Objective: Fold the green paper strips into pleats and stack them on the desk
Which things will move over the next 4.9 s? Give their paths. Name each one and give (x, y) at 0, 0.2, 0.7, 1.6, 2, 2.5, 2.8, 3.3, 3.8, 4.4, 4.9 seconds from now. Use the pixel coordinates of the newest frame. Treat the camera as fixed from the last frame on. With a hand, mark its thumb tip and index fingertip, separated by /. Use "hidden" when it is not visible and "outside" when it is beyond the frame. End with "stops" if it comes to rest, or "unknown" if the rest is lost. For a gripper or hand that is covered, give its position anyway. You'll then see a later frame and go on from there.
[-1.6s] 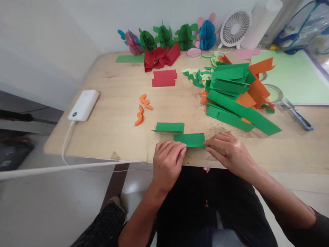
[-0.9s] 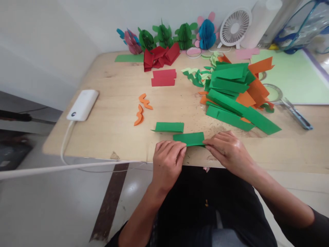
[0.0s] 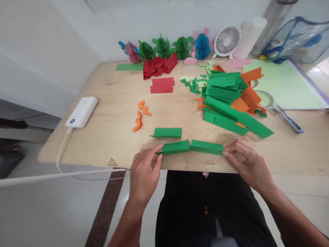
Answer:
short green paper strip: (175, 147) (153, 146) stops
short green paper strip: (207, 147) (209, 148) (209, 148) (208, 149) (209, 147) (208, 143) (207, 138) (208, 129) stops
short green paper strip: (168, 132) (168, 132) (168, 132) (168, 132) (168, 132) (168, 132) (168, 132) (168, 132) (183, 138) (197, 145) (200, 148)
short green paper strip: (168, 132) (168, 132) (168, 132) (168, 132) (168, 132) (168, 132) (168, 132) (168, 132) (184, 138) (198, 145) (202, 149)
left hand: (161, 154)/(165, 145) (182, 165)/(188, 155) (220, 179)/(218, 158) (205, 172)/(195, 148) (202, 169)/(195, 148) (202, 169)/(194, 148) (201, 173)/(195, 150) (169, 138)/(172, 134) (182, 145)/(188, 147) (172, 151)/(177, 145) (177, 149)/(180, 150)
right hand: (224, 152)/(227, 157) (226, 154)/(227, 158) (222, 151)/(226, 156) (222, 166)/(215, 156) (201, 165)/(197, 151) (228, 163)/(227, 149) (220, 146)/(218, 133) (215, 133)/(216, 135) (196, 149)/(192, 143) (212, 154)/(211, 158) (213, 154)/(216, 164)

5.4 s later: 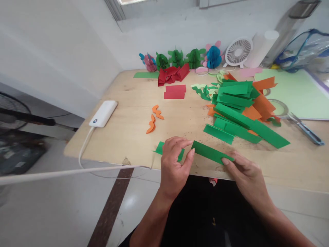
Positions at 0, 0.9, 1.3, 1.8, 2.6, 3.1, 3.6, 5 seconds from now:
short green paper strip: (210, 152) (212, 154) (204, 151) (205, 152) (190, 144) (187, 141) stops
short green paper strip: (213, 153) (214, 154) (206, 149) (208, 147) (223, 148) (222, 156) stops
left hand: (191, 149)/(193, 144) (191, 148)/(191, 151) (184, 146)/(184, 146) (189, 150)/(191, 148) (174, 144)/(176, 145) (227, 186)/(230, 170) (229, 189)/(229, 168) (221, 182)/(218, 159)
right hand: (224, 160)/(222, 169) (224, 157)/(227, 169) (224, 158)/(224, 166) (226, 152)/(222, 160) (239, 161)/(236, 163) (234, 159)/(233, 160) (236, 171)/(229, 159) (244, 185)/(239, 171)

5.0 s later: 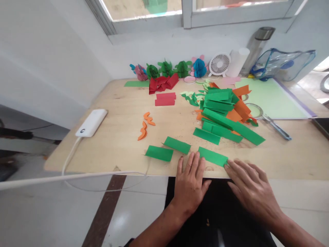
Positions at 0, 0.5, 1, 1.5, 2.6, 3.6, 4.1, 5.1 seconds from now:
short green paper strip: (177, 145) (177, 145) (177, 145) (177, 145) (209, 156) (199, 155) stops
short green paper strip: (213, 156) (210, 154) (211, 154) (230, 117) (218, 120) stops
left hand: (211, 180)/(207, 159) (213, 182)/(209, 161) (203, 175)/(198, 157) (181, 170)/(184, 157) (206, 161)/(210, 151) (211, 179)/(207, 160) (195, 178)/(188, 159) (195, 178)/(189, 160)
right hand: (231, 181)/(225, 168) (214, 157)/(214, 153) (211, 157)/(215, 154) (227, 122)/(232, 124) (212, 157)/(215, 161) (211, 165)/(205, 157) (216, 175)/(212, 160) (203, 157)/(202, 149)

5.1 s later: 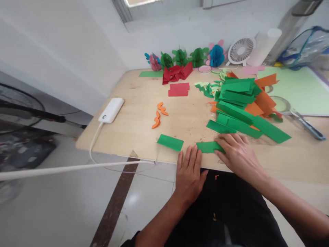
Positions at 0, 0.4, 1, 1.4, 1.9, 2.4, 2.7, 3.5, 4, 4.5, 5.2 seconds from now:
short green paper strip: (171, 143) (171, 143) (200, 145) (211, 149) (208, 148) (207, 148) (208, 149) (209, 149) (208, 149) (213, 134) (211, 134)
left hand: (206, 169)/(202, 151) (178, 164)/(185, 151) (199, 151)/(202, 153) (210, 156)/(214, 149) (216, 174)/(217, 155) (217, 173)/(216, 156) (202, 167)/(198, 148) (203, 169)/(200, 150) (199, 155)/(206, 146) (218, 140)/(221, 139) (218, 139)/(222, 134)
right hand: (216, 149)/(216, 142) (223, 141)/(225, 144) (219, 155)/(216, 144) (221, 151)/(219, 149) (221, 151)/(219, 142) (221, 163)/(215, 155) (220, 164)/(215, 154) (213, 169)/(210, 156) (246, 157)/(248, 141) (243, 132)/(241, 119) (238, 118)/(233, 115)

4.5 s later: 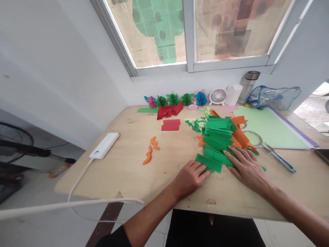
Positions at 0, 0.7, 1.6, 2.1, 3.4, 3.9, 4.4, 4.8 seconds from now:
short green paper strip: (209, 163) (209, 163) (209, 163) (228, 158) hidden hidden hidden hidden
long green paper strip: (239, 155) (239, 155) (239, 155) (246, 159) (214, 149) stops
pile of green and orange paper strips: (223, 133) (220, 131) (218, 125) (217, 129) stops
red paper strip: (172, 122) (172, 122) (172, 122) (172, 122) (172, 122) (172, 122) (172, 125) (176, 131)
red paper strip: (170, 128) (170, 128) (170, 128) (170, 128) (170, 128) (170, 128) (171, 130) (175, 132)
left hand: (206, 176)/(209, 174) (206, 174)/(209, 169) (216, 142)/(219, 141) (218, 155)/(222, 147) (206, 144)/(208, 136) (181, 134)/(183, 129) (178, 127)/(176, 121) (180, 133)/(179, 129)
right hand: (228, 166)/(224, 153) (221, 152)/(217, 149) (223, 131)/(219, 126) (252, 161)/(256, 167) (218, 137)/(217, 138) (221, 139)/(218, 137) (222, 166)/(217, 160) (218, 171)/(212, 167)

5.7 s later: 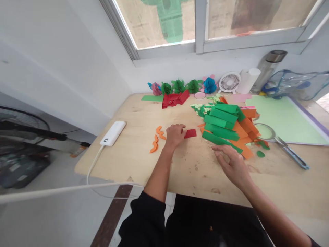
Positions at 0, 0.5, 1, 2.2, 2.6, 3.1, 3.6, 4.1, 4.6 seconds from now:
red paper strip: (188, 134) (191, 144) (193, 152) (194, 151) (195, 150) (195, 150) (195, 151) (197, 154) (221, 172)
red paper strip: (187, 134) (190, 144) (193, 152) (182, 147) (183, 147) (182, 147) (182, 147) (182, 147) (185, 151)
left hand: (184, 131)/(186, 130) (187, 141)/(188, 144) (190, 148)/(191, 151) (199, 155)/(201, 149) (202, 155)/(202, 146) (201, 154)/(202, 147) (200, 154)/(202, 150) (197, 154)/(201, 149) (206, 173)/(212, 165)
right hand: (216, 153)/(212, 151) (210, 147)/(206, 145) (203, 152)/(204, 157) (208, 157)/(206, 158) (207, 153)/(204, 150) (205, 154)/(204, 156) (205, 155)/(204, 157) (207, 155)/(206, 158) (238, 176)/(240, 180)

